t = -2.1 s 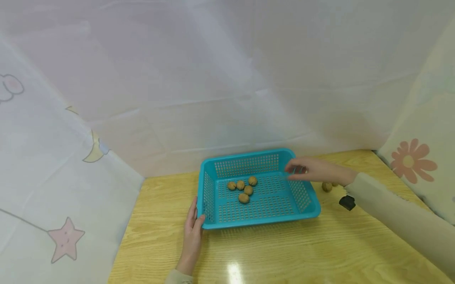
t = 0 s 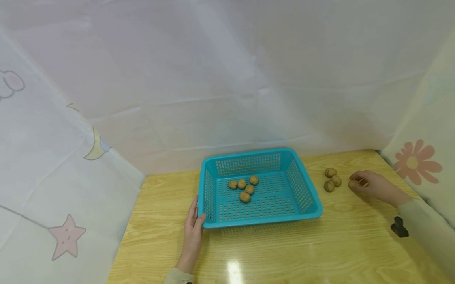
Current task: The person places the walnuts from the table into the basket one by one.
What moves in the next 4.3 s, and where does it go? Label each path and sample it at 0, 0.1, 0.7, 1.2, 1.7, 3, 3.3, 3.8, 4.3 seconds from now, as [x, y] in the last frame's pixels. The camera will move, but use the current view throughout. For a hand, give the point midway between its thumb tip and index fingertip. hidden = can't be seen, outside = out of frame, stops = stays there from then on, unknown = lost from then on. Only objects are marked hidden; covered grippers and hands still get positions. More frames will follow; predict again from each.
brown walnut: [353, 184] [353, 184] [349, 180] [335, 175] [314, 173] [258, 167] [261, 173] [257, 179] [258, 179]
right hand: [356, 184] [356, 184] [353, 181] [341, 179] [319, 175] [261, 170] [263, 175] [259, 181] [262, 177]

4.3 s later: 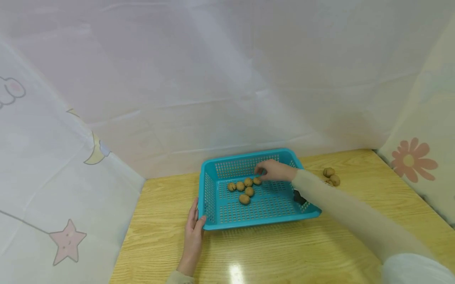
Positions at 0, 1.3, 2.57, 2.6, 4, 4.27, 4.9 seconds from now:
brown walnut: [335, 181] [335, 181] [335, 180] [335, 180] [306, 168] [291, 166] [259, 171]
right hand: [261, 178] [313, 168] [338, 181] [339, 181] [311, 170] [296, 169] [262, 173]

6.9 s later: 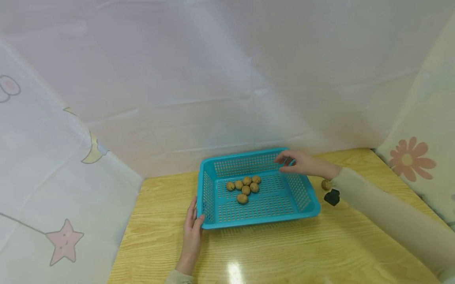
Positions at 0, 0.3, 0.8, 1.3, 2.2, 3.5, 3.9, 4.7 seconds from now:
brown walnut: [326, 185] [326, 185] [326, 185] [326, 184] [323, 180] [271, 166] [257, 167] [261, 183]
right hand: [282, 168] [305, 167] [331, 179] [331, 186] [327, 179] [274, 169] [261, 170] [263, 184]

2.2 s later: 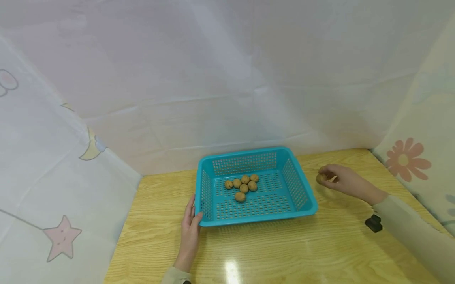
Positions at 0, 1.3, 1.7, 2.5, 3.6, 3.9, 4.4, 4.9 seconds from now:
brown walnut: [321, 179] [269, 165] [256, 166] [259, 182] stops
right hand: [325, 179] [272, 168] [259, 168] [261, 183] [289, 166] [312, 164] [328, 169] [328, 170]

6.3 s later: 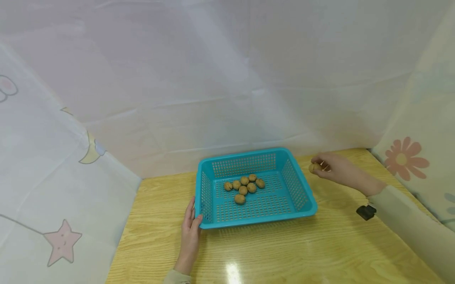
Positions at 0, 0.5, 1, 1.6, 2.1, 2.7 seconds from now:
brown walnut: [314, 168] [287, 160] [261, 164] [261, 174] [260, 178] [260, 179]
right hand: [318, 169] [291, 161] [265, 166] [263, 175] [262, 178] [265, 170]

